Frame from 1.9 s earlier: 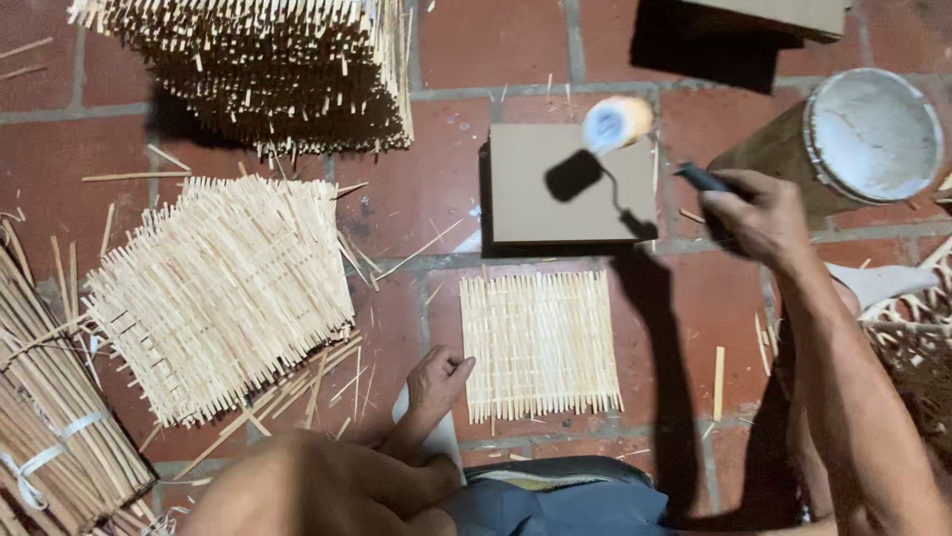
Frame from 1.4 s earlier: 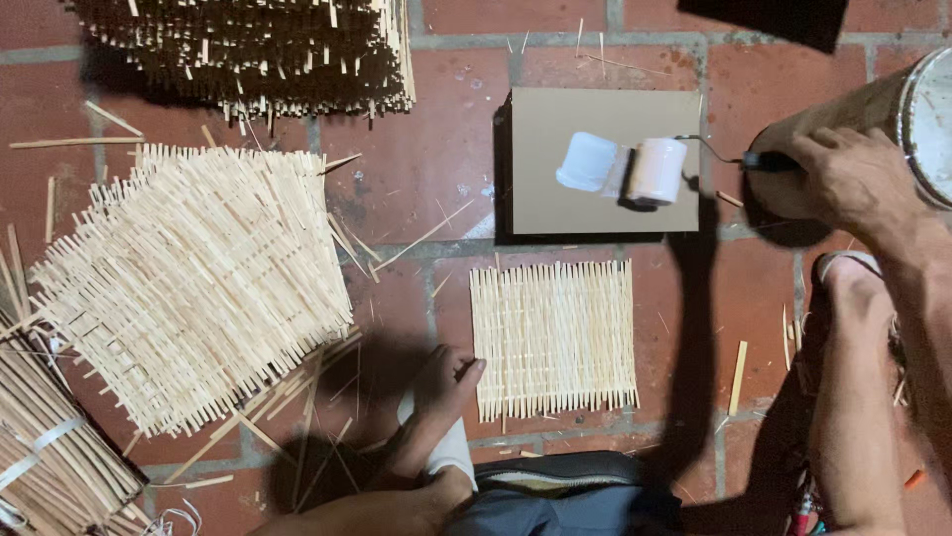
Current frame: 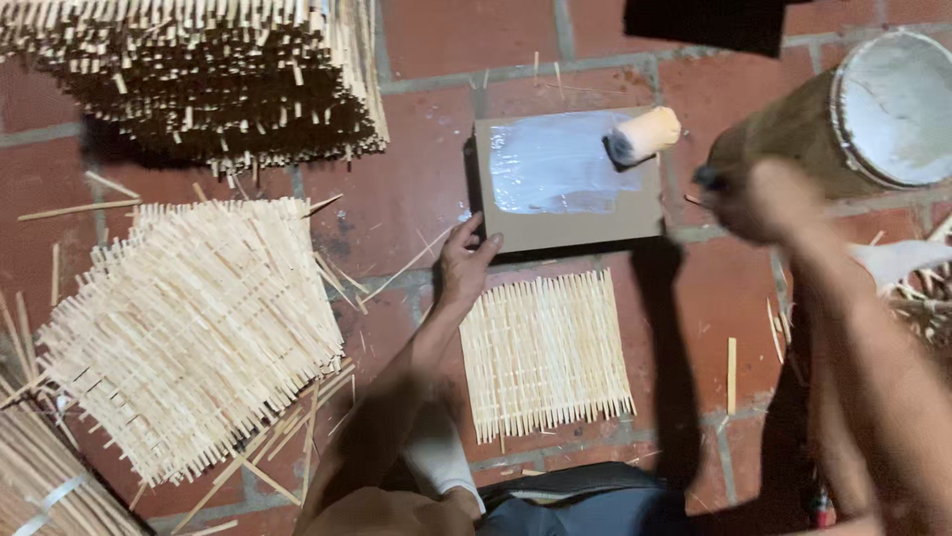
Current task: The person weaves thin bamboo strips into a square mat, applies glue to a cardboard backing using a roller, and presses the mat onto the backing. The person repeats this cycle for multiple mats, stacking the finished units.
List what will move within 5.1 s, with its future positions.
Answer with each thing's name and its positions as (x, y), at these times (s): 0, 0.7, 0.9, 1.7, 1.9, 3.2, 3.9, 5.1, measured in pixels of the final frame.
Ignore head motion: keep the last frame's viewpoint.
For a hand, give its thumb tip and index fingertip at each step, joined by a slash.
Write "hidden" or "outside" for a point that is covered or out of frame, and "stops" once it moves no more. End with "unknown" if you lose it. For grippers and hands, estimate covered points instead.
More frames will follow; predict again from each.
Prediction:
paint roller with black handle: (647, 138) (580, 137) (561, 222) (513, 209) (547, 216) (495, 128) (530, 137) (865, 174)
left hand: (498, 237)/(479, 213) (494, 231)/(479, 207) (497, 235)/(483, 209) (479, 239)/(482, 217) (473, 246)/(474, 225) (460, 253)/(465, 236) (457, 263)/(463, 244) (446, 244)/(450, 228)
right hand: (709, 200)/(734, 195) (589, 212)/(611, 216) (575, 305)/(593, 297) (592, 238)/(595, 219) (632, 204)/(637, 194) (573, 104)/(572, 79) (606, 121)/(608, 94) (823, 286)/(836, 271)

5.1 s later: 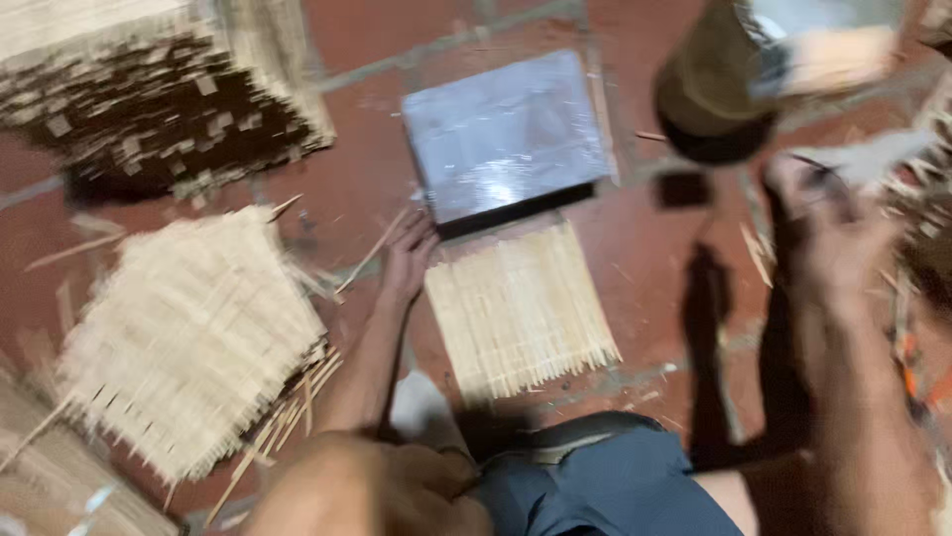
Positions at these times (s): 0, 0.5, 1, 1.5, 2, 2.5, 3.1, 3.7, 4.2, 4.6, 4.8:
paint roller with black handle: (833, 67) (837, 46) (819, 53) stops
cardboard backing sheet: (506, 137) (506, 137) (507, 136) (507, 136) (543, 224) (514, 321) (511, 315) (519, 308) (535, 309) hidden hidden
square woven bamboo mat: (521, 311) (521, 311) (521, 311) (521, 311) (521, 311) (521, 311) (521, 311) (502, 250) (512, 243) (538, 256) (516, 201)
left hand: (419, 224)/(423, 209) (423, 224)/(429, 210) (403, 146)/(429, 165) (395, 132)/(428, 171) (322, 224)/(379, 229) (432, 358)/(437, 341) (436, 353)/(437, 337) (446, 338)/(445, 319) (431, 309)/(437, 294) (386, 220)/(410, 208) (409, 228)/(412, 198)
right hand: (804, 197)/(816, 179) (842, 176)/(859, 149) (621, 108)/(625, 128) (602, 91)/(611, 124) (710, 192)/(670, 189) (600, 313)/(601, 290) (592, 320)/(592, 289) (593, 280)/(599, 275) (611, 307)/(607, 288) (672, 275)/(661, 270) (641, 207)/(654, 180)

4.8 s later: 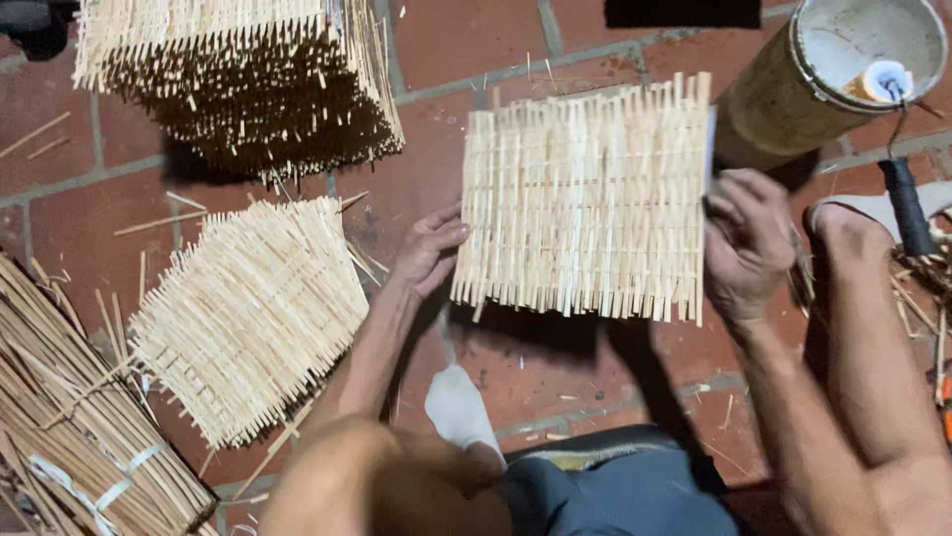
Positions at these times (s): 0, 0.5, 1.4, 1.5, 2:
square woven bamboo mat: (583, 203) (567, 188) (557, 186) (560, 187) (571, 189)
left hand: (466, 232)/(469, 206) (466, 249)/(454, 221) (471, 238)/(462, 208) stops
right hand: (695, 220)/(709, 195) (641, 235)/(636, 229) (631, 249)/(625, 244) stops

